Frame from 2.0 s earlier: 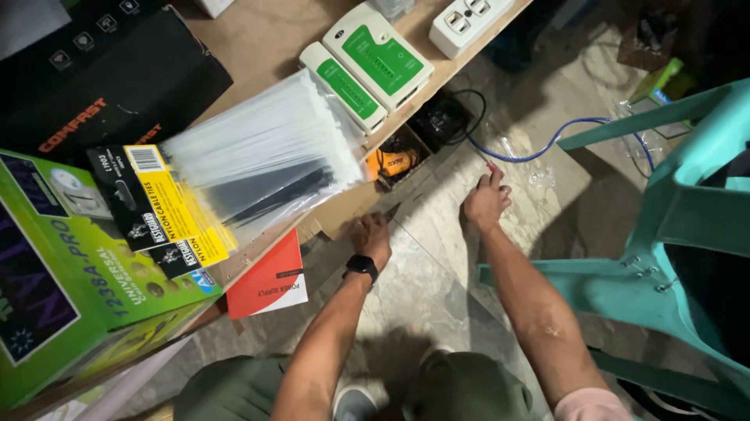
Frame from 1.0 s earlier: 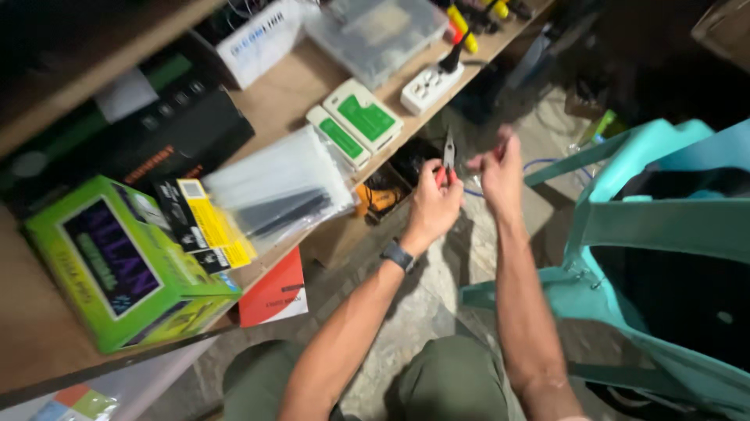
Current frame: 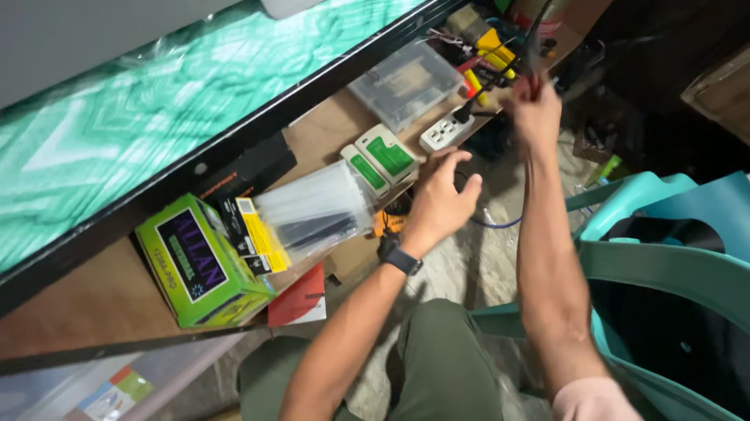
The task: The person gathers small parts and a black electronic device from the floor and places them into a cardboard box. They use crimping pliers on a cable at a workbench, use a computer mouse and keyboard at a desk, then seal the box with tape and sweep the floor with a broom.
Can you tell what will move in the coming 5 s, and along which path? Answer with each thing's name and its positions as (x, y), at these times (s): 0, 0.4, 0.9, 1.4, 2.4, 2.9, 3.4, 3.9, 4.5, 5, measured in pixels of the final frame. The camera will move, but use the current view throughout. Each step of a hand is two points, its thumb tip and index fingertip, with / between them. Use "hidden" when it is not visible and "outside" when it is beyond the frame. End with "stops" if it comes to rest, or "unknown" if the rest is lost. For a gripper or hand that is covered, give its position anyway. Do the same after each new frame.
left hand: (478, 174)/(467, 151) (457, 166)/(447, 144) (446, 169)/(435, 148) (451, 149)/(448, 133) (247, 99)/(276, 113) outside outside unknown
right hand: (507, 91)/(525, 67) (487, 112)/(486, 92) (493, 45)/(496, 48) (483, 95)/(498, 80) (360, 139)/(328, 189) outside outside outside outside outside

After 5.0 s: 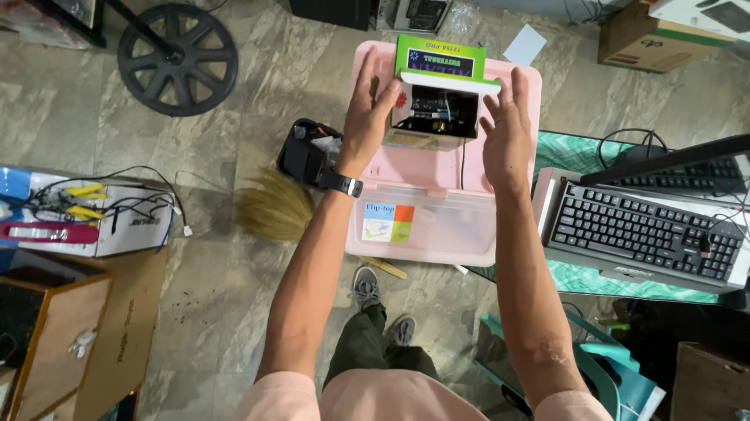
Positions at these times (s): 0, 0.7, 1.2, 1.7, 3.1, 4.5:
open green cardboard box: (436, 96) (421, 102) stops
yellow-handled crimping pliers: (77, 212) (77, 212) (77, 212) (77, 212) (76, 215) (13, 198)
yellow-handled crimping pliers: (77, 192) (77, 192) (77, 192) (77, 192) (95, 201) (43, 189)
left hand: (395, 88)/(375, 55) (316, 217)/(315, 208) (192, 313)/(191, 301) (101, 315)/(103, 301) (87, 211)/(65, 217) (39, 237)/outside
right hand: (511, 103)/(516, 79) (383, 176)/(383, 190) (222, 266)/(227, 265) (112, 283)/(113, 271) (103, 207)/(106, 200) (54, 225)/(47, 217)

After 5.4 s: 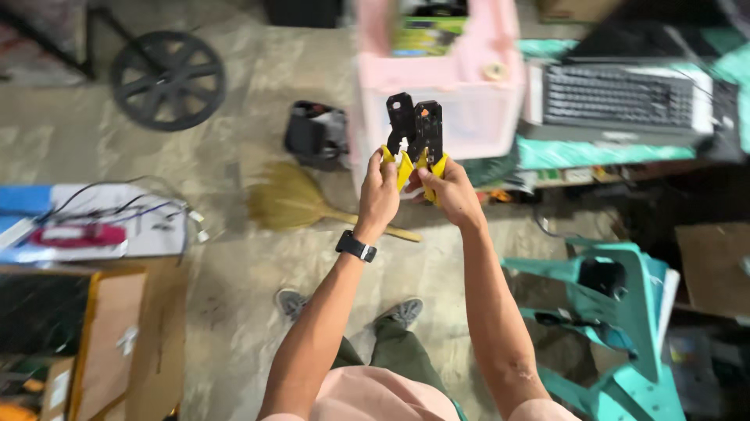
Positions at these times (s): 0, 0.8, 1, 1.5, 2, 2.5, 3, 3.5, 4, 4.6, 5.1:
yellow-handled crimping pliers: (398, 140) (582, 161) (622, 153) (705, 131) outside (743, 155) (742, 143) (707, 197) (693, 204) hidden hidden
yellow-handled crimping pliers: (429, 146) (627, 215) (658, 210) (730, 190) outside (723, 176) (724, 152) (717, 146) (717, 146) (717, 146) (707, 149)
left hand: (393, 165)/(386, 150) (539, 181)/(530, 165) (576, 168)/(563, 152) (664, 178)/(629, 145) (701, 157)/(712, 177) (702, 176)/(688, 174) (702, 175)/(690, 166) (681, 216)/(665, 215) (663, 215)/(659, 208) (638, 190)/(629, 185) (662, 198)/(663, 198)
right hand: (421, 170)/(417, 164) (606, 229)/(606, 214) (636, 224)/(634, 208) (715, 208)/(694, 189) (725, 201)/outside (703, 190)/(705, 180) (719, 156)/(740, 154) (708, 192)/(699, 196) (639, 222)/(657, 215) (660, 185)/(658, 181) (701, 174)/(717, 172)

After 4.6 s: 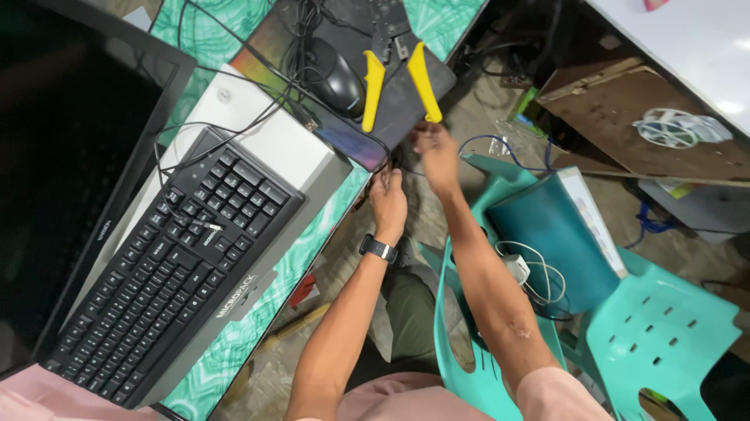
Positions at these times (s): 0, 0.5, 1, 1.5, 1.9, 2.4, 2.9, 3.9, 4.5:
yellow-handled crimping pliers: (395, 58) (400, 54) (462, 147) (639, 362) outside outside outside outside hidden
left hand: (397, 165)/(390, 151) (417, 175)/(425, 160) (434, 182)/(485, 167) (623, 412)/(615, 374) outside outside outside outside outside
right hand: (416, 126)/(413, 117) (426, 102)/(443, 75) (500, 202)/(489, 187) outside/(572, 397) outside outside outside outside outside

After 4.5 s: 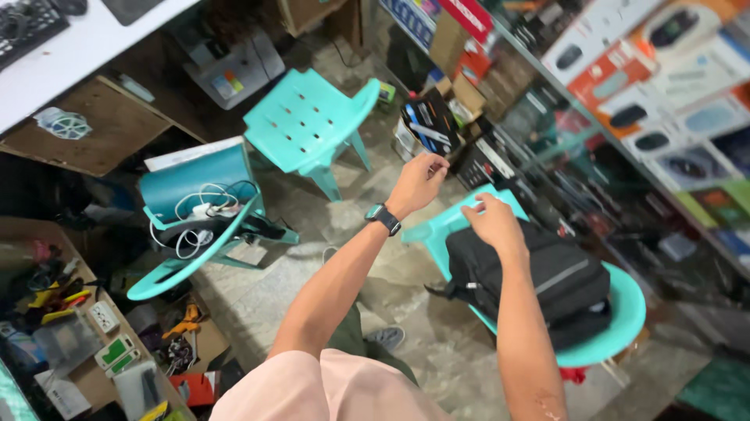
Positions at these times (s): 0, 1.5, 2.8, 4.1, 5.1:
left hand: (443, 171)/(444, 166) outside outside outside outside
right hand: (463, 210)/(476, 198) outside outside stops

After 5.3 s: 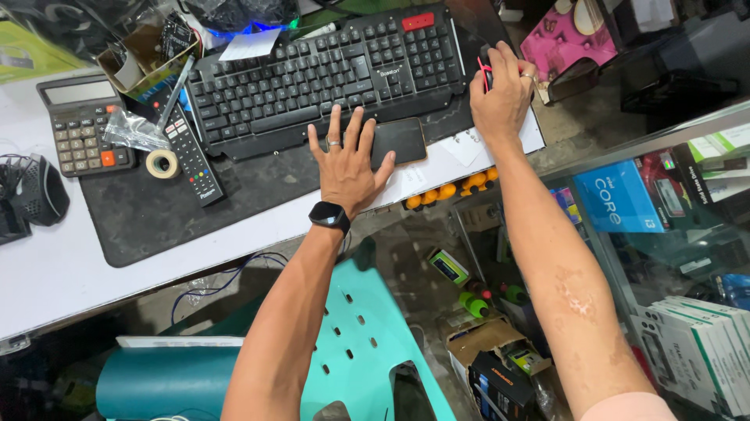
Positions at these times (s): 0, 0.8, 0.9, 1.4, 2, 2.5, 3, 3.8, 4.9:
left hand: (391, 155)/(371, 121) (389, 154)/(370, 122) (389, 153)/(370, 122) (388, 153)/(369, 123) (390, 154)/(373, 125) (388, 153)/(372, 124) (388, 155)/(377, 133) stops

